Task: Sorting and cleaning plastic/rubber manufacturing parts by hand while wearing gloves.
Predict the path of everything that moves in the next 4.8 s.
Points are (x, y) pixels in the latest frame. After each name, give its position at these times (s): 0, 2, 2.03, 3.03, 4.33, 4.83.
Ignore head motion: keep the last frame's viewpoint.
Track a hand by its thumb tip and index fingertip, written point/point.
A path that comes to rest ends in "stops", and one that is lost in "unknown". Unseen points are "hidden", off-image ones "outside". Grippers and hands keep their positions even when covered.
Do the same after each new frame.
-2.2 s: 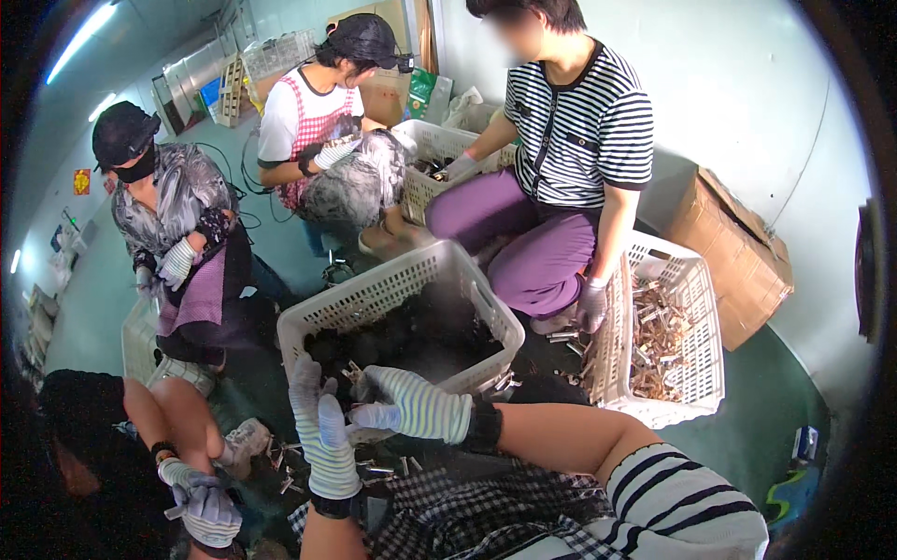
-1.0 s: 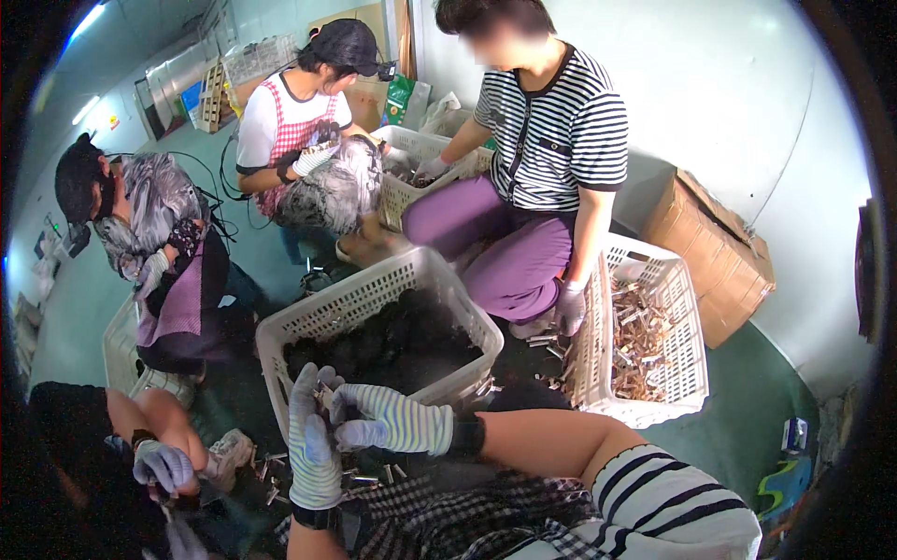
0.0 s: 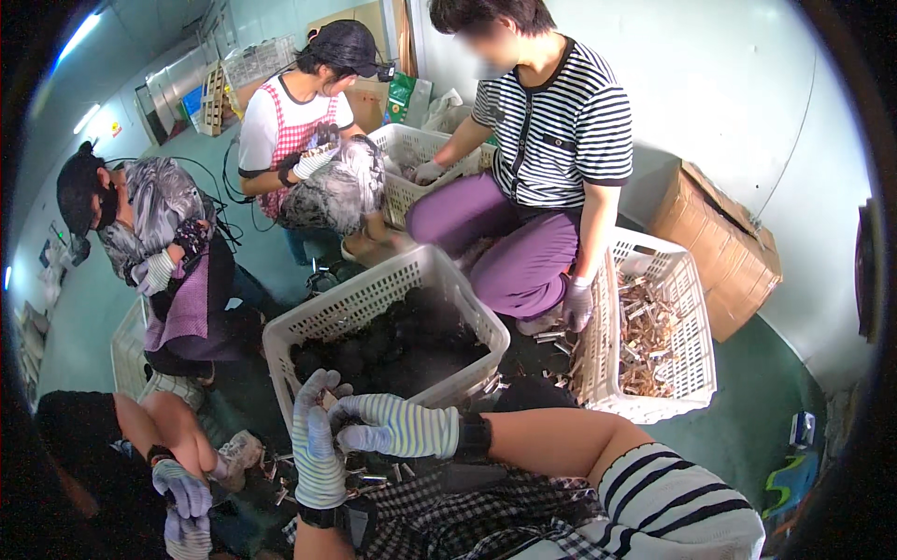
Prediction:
forked metal bracket: (331, 403) (349, 351) (352, 346) (399, 369) (347, 318) (361, 364)
round black plastic cap: (324, 396) (297, 383) (295, 391) hidden hidden hidden
round black plastic cap: hidden hidden hidden hidden (325, 320) (349, 395)
left hand: (312, 408)/(323, 376) (276, 386)/(279, 366) (266, 386)/(267, 365) (273, 379)/(260, 361) (305, 362)/(302, 349) (318, 381)/(337, 360)
right hand: (339, 439)/(332, 436) (366, 398)/(362, 387) (373, 381)/(367, 373) (409, 374)/(398, 362) (340, 332)/(337, 312) (363, 415)/(362, 387)

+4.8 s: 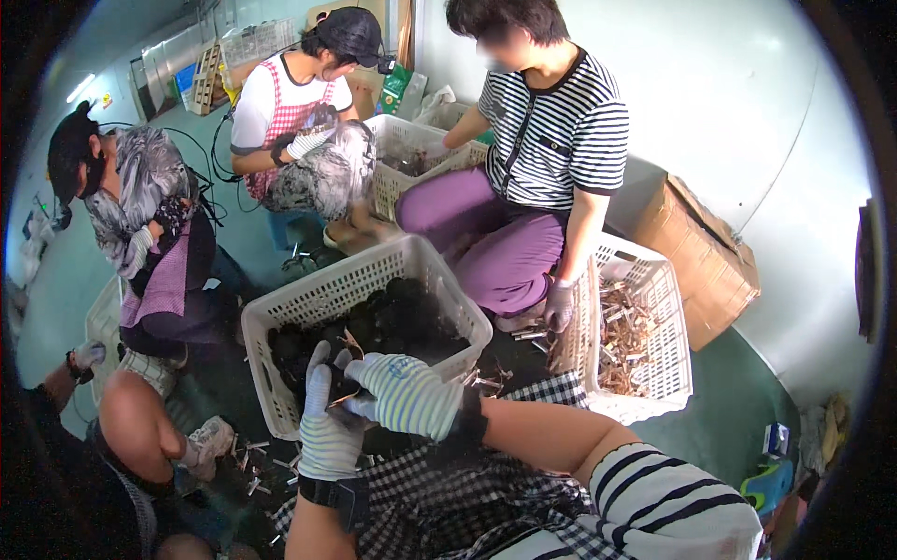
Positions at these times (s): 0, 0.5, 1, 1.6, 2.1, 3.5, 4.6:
forked metal bracket: (353, 350) (334, 365) (305, 428) (310, 436) (315, 433) outside hidden
round black plastic cap: (341, 381) (305, 396) (276, 414) (305, 423) (303, 423) outside hidden
left hand: (311, 366)/(328, 345) (259, 373)/(303, 352) (224, 385)/(279, 371) (260, 396)/(325, 399) (286, 411)/(311, 396) outside outside
right hand: (353, 403)/(352, 373) (356, 421)/(345, 409) (334, 448)/(332, 458) (310, 434)/(356, 468) (311, 434)/(335, 458) outside outside

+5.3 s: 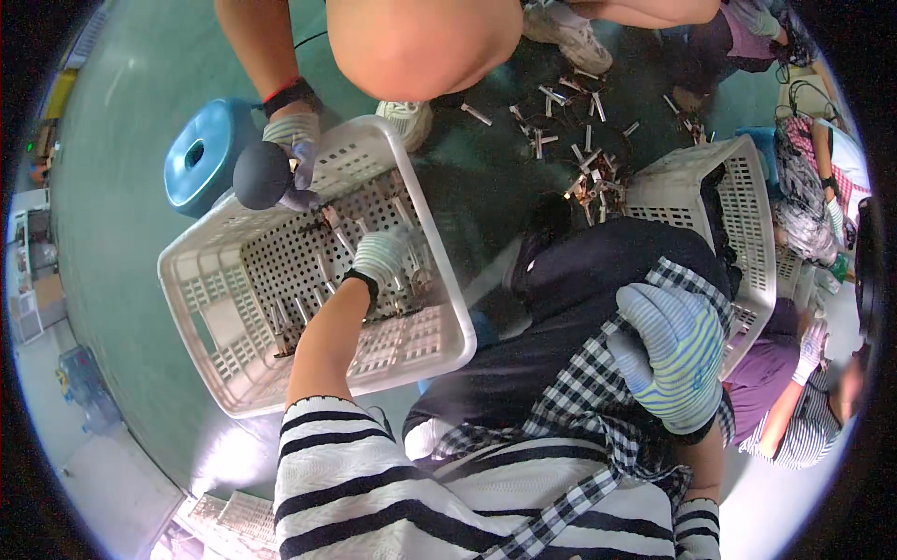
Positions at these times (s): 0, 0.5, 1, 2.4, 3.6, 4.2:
left hand: (403, 248)/(400, 242) (394, 207)/(384, 206) (391, 257)/(388, 251) (330, 286)/(327, 282) (341, 233)/(330, 235) (330, 283)/(339, 270)

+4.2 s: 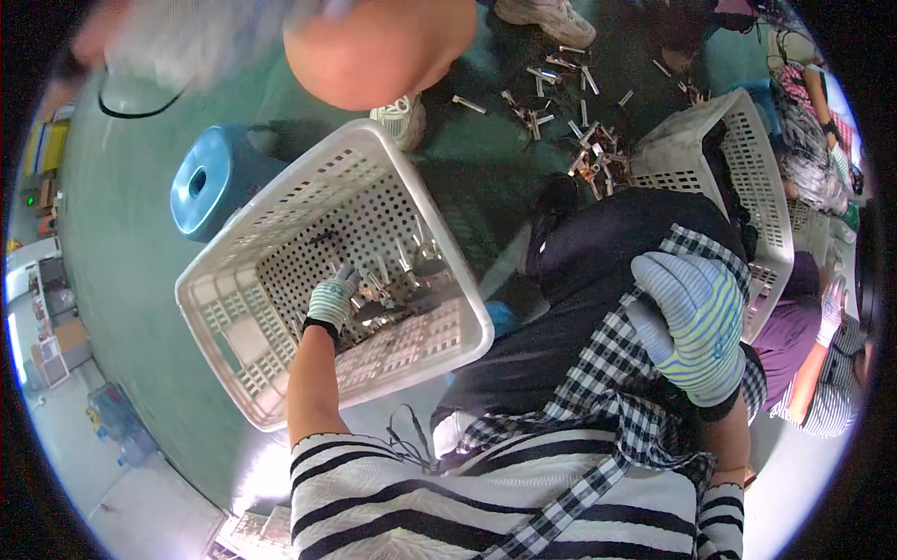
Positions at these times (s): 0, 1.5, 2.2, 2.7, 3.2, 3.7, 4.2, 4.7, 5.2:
left hand: (348, 289)/(355, 276) (310, 280)/(313, 272) (306, 286)/(309, 279) (307, 261)/(308, 234) unknown
right hand: (636, 309)/(639, 266) (640, 309)/(640, 264) (648, 313)/(659, 273) (726, 353)/(741, 324) (826, 364)/(830, 346) (769, 408)/(768, 398) (673, 423)/(672, 427) (670, 426)/(672, 435) (669, 412)/(667, 416)

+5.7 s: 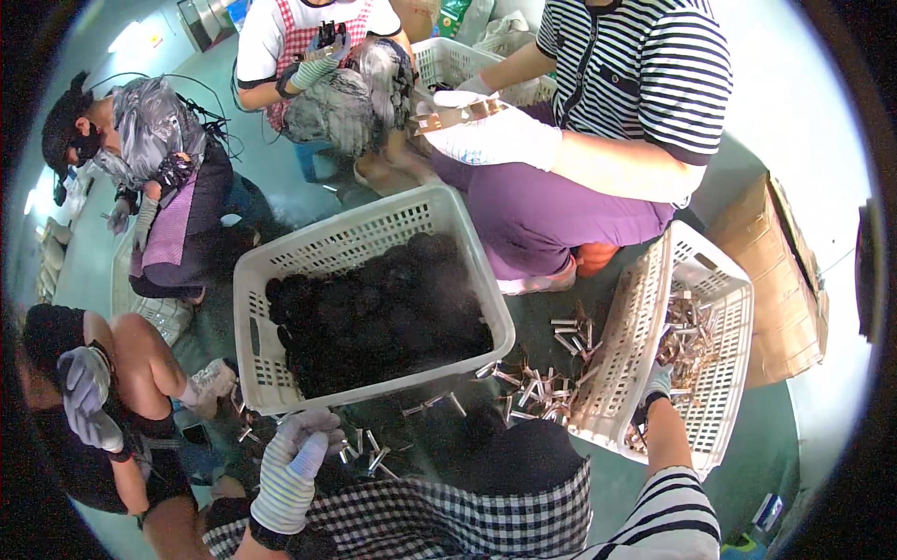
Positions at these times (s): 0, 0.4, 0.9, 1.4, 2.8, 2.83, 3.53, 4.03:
handful of metal brackets: hidden (656, 359) (727, 370) (692, 408) hidden hidden hidden hidden
forked metal bracket: hidden hidden hidden hidden hidden hidden (379, 461) (390, 400)
left hand: (318, 436)/(324, 419) (302, 435)/(312, 418) (224, 460)/(233, 434) (169, 477)/(170, 450) (155, 452)/(159, 426) (154, 454)/(159, 427) (168, 439)/(170, 418) (195, 434)/(195, 408)
right hand: (648, 360)/(662, 360) (662, 365)/(662, 366) (725, 375)/(732, 360) (699, 432)/(716, 419) (397, 426)/(400, 393) (398, 428)/(404, 394) (379, 467)/(394, 456) (394, 419)/(384, 396)

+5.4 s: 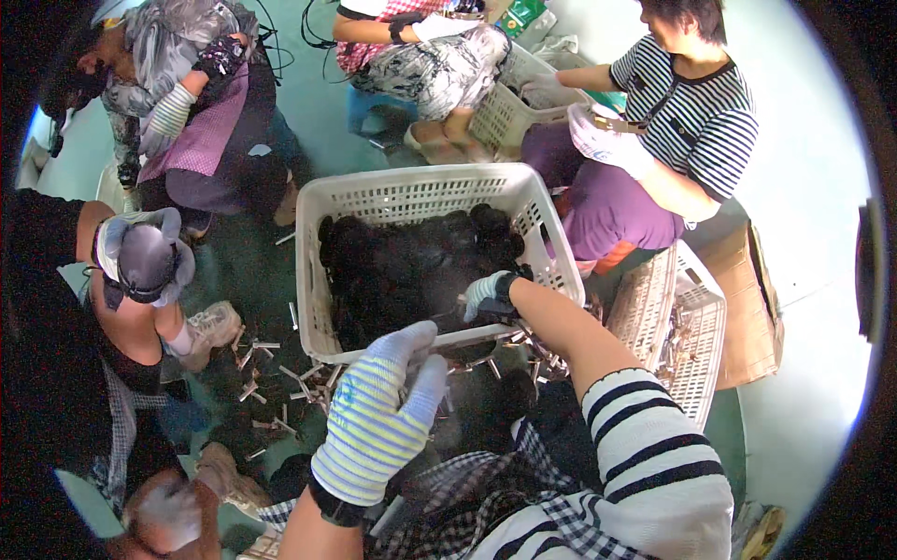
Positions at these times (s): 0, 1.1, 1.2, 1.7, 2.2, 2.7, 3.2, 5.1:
forked metal bracket: (462, 302) (455, 309) (466, 299) (449, 300) (449, 349) (419, 373) (433, 368) (460, 359)
round black plastic cap: hidden (426, 284) (418, 283) (364, 272) (371, 309) (384, 335) (422, 355) (428, 337)
left hand: (431, 365)/(430, 338) (385, 260)/(422, 241) (374, 259)/(409, 243) (304, 259)/(347, 217) (309, 262)/(372, 232) (333, 277)/(406, 298) (391, 311)/(448, 335) (403, 289)/(442, 288)
right hand: (464, 322)/(467, 313) (447, 329)/(437, 279) (450, 322)/(444, 275) (481, 337)/(440, 275) (492, 393)/(424, 360) (436, 394)/(413, 396) (426, 387)/(438, 418) (453, 372)/(428, 371)

